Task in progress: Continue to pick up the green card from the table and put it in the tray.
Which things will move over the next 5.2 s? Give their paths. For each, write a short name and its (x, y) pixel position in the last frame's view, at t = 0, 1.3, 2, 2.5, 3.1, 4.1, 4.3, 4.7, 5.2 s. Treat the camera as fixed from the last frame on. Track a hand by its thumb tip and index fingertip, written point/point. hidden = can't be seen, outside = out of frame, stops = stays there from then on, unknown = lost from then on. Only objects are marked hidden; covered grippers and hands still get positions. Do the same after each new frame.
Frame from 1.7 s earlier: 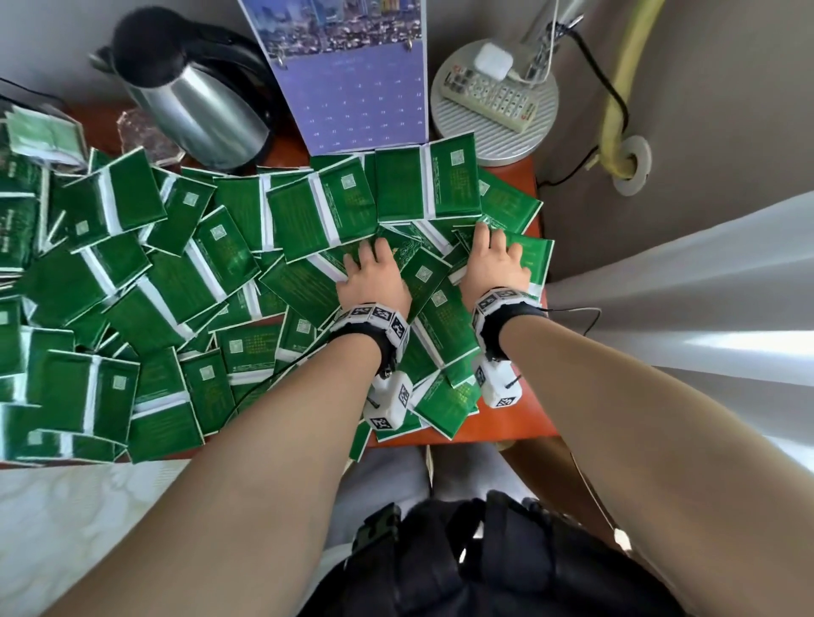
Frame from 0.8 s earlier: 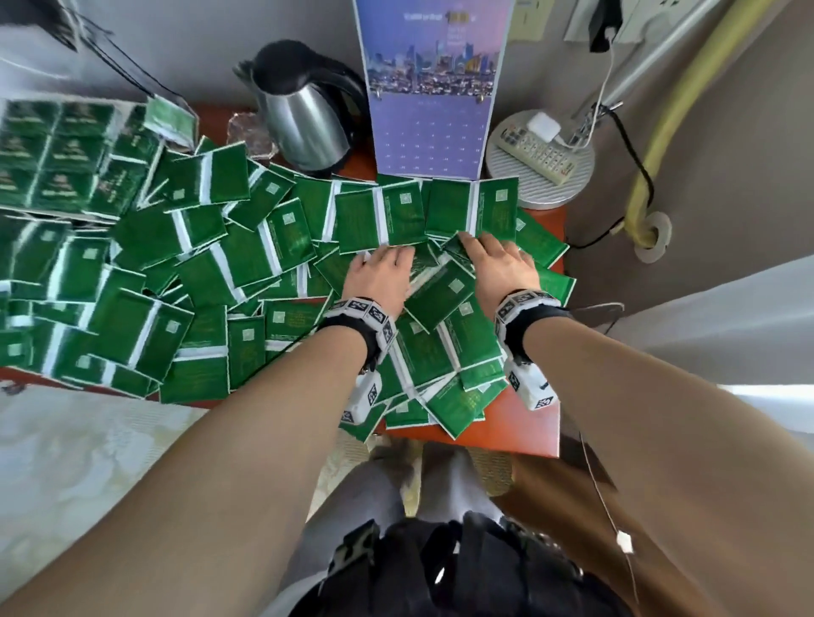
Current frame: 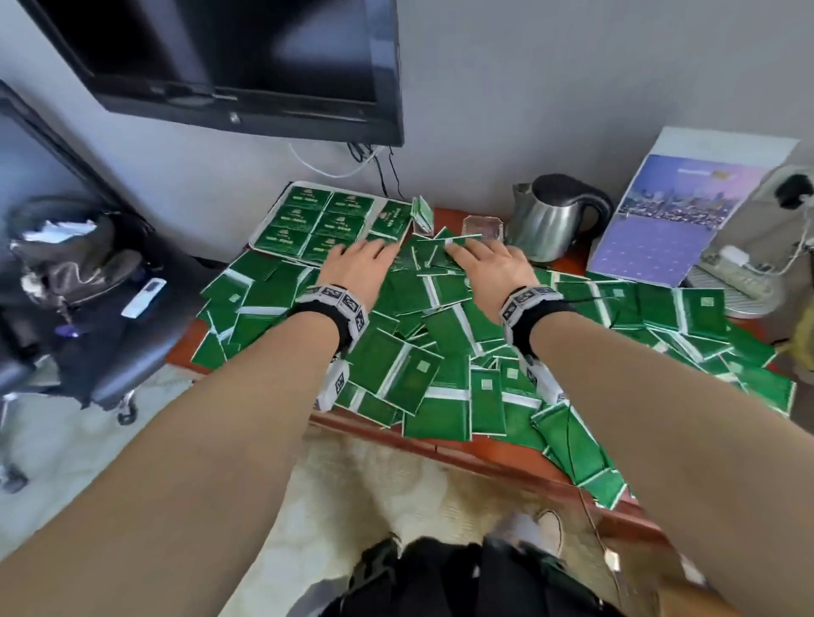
green card: (369, 248) (300, 207) (314, 203) (314, 202) (308, 195) stops
green card: (448, 252) (352, 214) (355, 212) (355, 212) (352, 205) stops
left hand: (358, 277)/(393, 238) (279, 216)/(305, 194) (301, 218)/(323, 190) (306, 214)/(321, 191) (307, 211)/(322, 187) (445, 352)/(432, 350) (524, 372)/(514, 373) (600, 364)/(588, 365) (597, 323)/(582, 321)
right hand: (489, 280)/(450, 239) (360, 218)/(350, 198) (350, 215)/(345, 192) (345, 217)/(344, 193) (350, 211)/(353, 189) (530, 396)/(535, 409) (602, 425)/(607, 431) (710, 424)/(713, 432) (707, 372)/(712, 382)

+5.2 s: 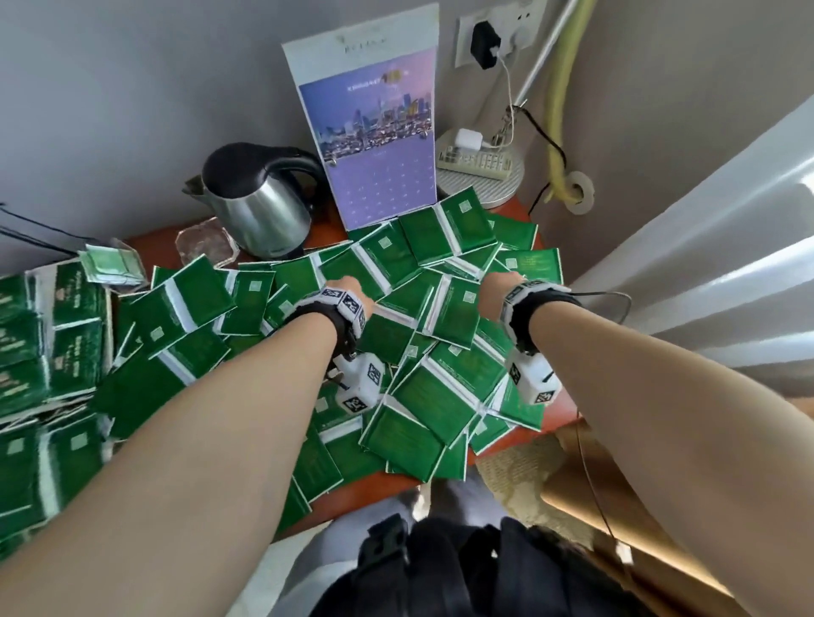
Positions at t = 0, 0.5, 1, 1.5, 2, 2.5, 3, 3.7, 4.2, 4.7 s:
green card: (369, 265) (369, 265) (370, 265) (362, 280) (360, 284) (359, 288) (359, 280) outside outside outside
green card: (448, 226) (448, 226) (440, 231) (456, 242) (441, 243) (445, 245) (432, 244) (182, 324) outside outside
left hand: (366, 308)/(350, 316) (353, 294)/(347, 277) (353, 280)/(304, 290) (345, 294)/(330, 296) (386, 314)/(346, 284) (389, 338)/(357, 283) (352, 304)/(353, 275) (52, 412)/(75, 347) outside outside
right hand: (484, 300)/(493, 302) (469, 236)/(474, 209) (468, 223)/(469, 196) (485, 230)/(475, 213) (453, 257)/(451, 241) (435, 291)/(432, 239) (453, 261)/(428, 238) (216, 347)/(165, 317) outside outside

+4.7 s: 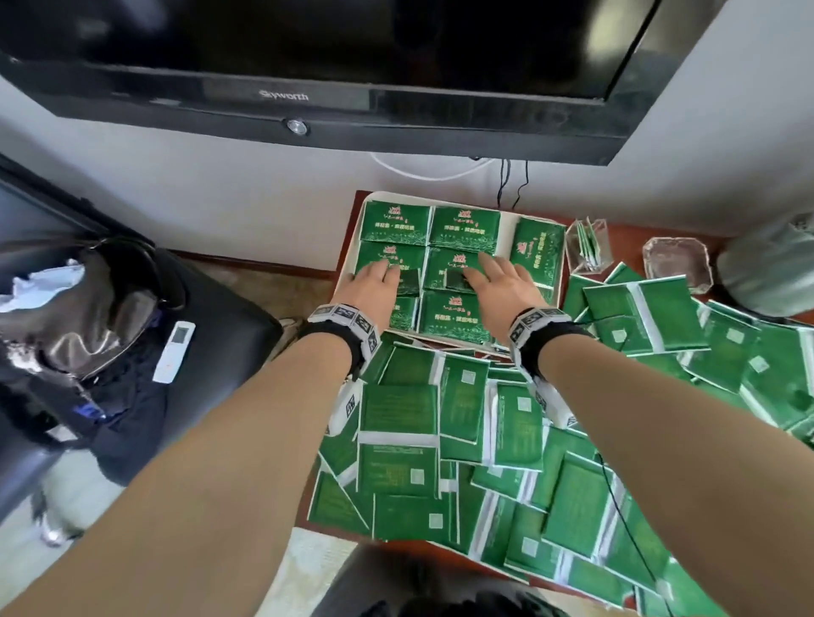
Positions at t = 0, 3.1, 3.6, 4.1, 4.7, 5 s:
green card: (392, 279) (557, 441) hidden hidden hidden hidden
right hand: (498, 305)/(469, 263) outside unknown

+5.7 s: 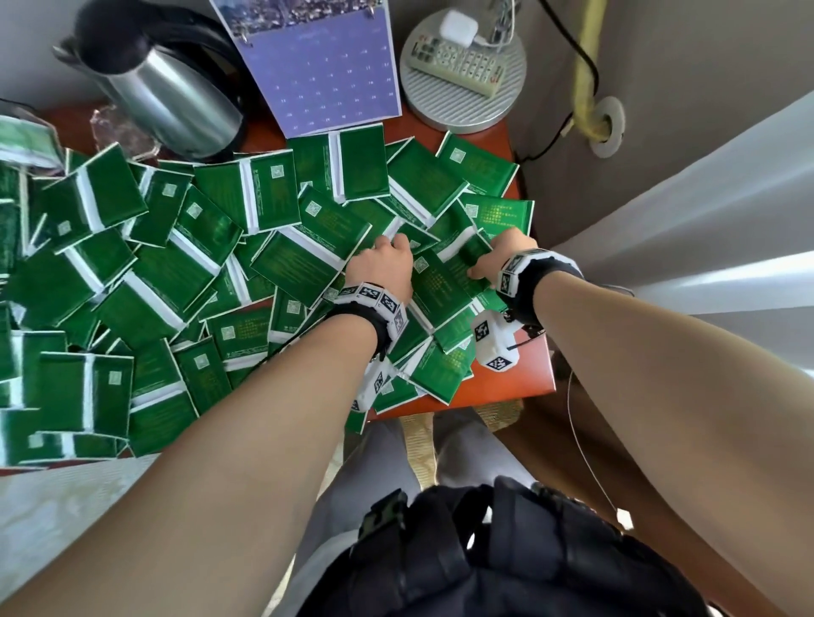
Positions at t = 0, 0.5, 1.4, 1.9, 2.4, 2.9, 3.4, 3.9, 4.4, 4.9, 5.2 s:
green card: (394, 244) (403, 284) (391, 265) (376, 296) (409, 328) (400, 325) (123, 323) outside outside outside outside
green card: (481, 265) (494, 322) (480, 261) (499, 310) (484, 327) (487, 319) (220, 289) outside outside outside outside
left hand: (396, 276)/(391, 244) (428, 320)/(404, 302) (390, 297)/(365, 249) (392, 354)/(396, 292) (408, 370)/(414, 318) (390, 354)/(408, 303) (98, 383)/(93, 312) outside outside outside outside
right hand: (477, 271)/(493, 261) (510, 314)/(525, 302) (493, 271)/(499, 256) (535, 332)/(530, 296) (487, 371)/(497, 315) (523, 345)/(504, 304) (277, 304)/(221, 268) outside outside outside outside

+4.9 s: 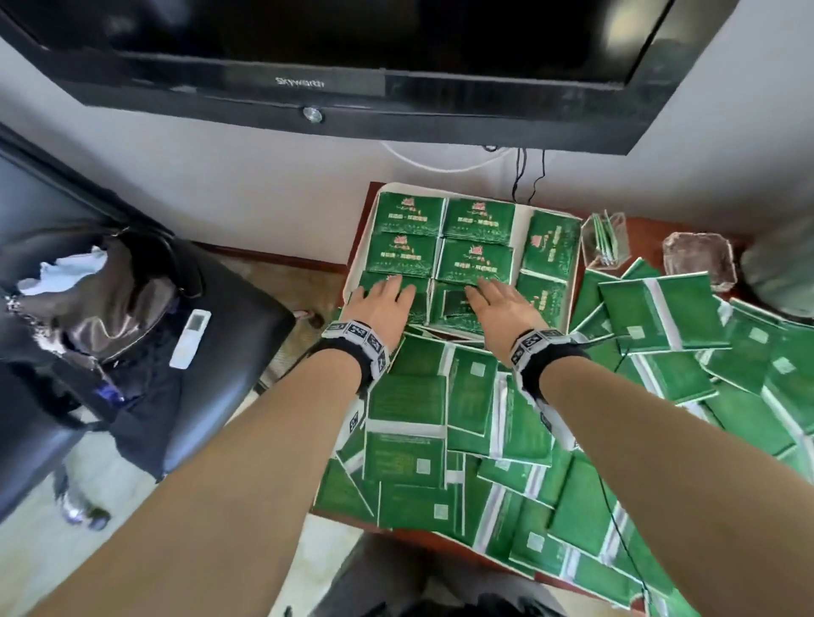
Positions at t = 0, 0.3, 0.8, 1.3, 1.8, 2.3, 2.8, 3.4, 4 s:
green card: hidden hidden hidden hidden hidden hidden hidden outside (743, 354)
left hand: (377, 329)/(409, 282) (380, 300)/(418, 259) (417, 324)/(427, 272) (426, 328)/(426, 268) (521, 395)/(519, 388) (723, 483)/(708, 475) outside (695, 360)/(672, 364) (652, 326)/(576, 320)
right hand: (502, 323)/(471, 282) (485, 311)/(456, 274) (454, 324)/(457, 280) (445, 326)/(456, 279) (626, 450)/(610, 440) outside outside outside (739, 345)/(779, 347)

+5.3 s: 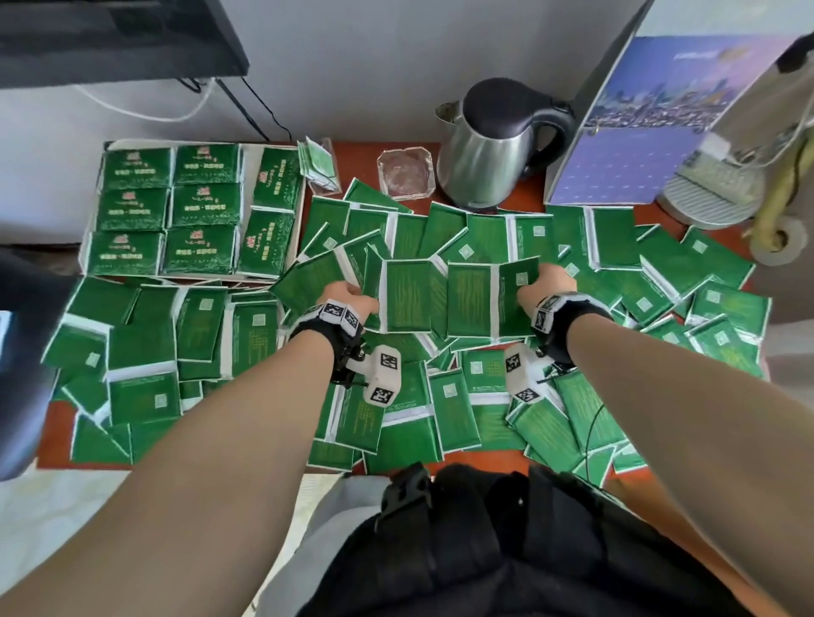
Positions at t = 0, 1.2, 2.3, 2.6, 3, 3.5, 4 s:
green card: (388, 295) (408, 306) (251, 249) (244, 238) (263, 219) (269, 230) (268, 233)
green card: (493, 299) (474, 299) (289, 183) (264, 163) (269, 164) (274, 176) (273, 182)
left hand: (376, 308)/(359, 296) (402, 333)/(403, 284) (265, 288)/(221, 243) (249, 275)/(207, 239) (282, 251)/(235, 203) (277, 252)/(247, 210) (290, 235)/(249, 216)
right hand: (531, 292)/(535, 281) (473, 332)/(471, 279) (322, 163)/(291, 154) (303, 169)/(249, 156) (302, 156)/(252, 148) (304, 167)/(256, 166) (287, 183)/(250, 174)

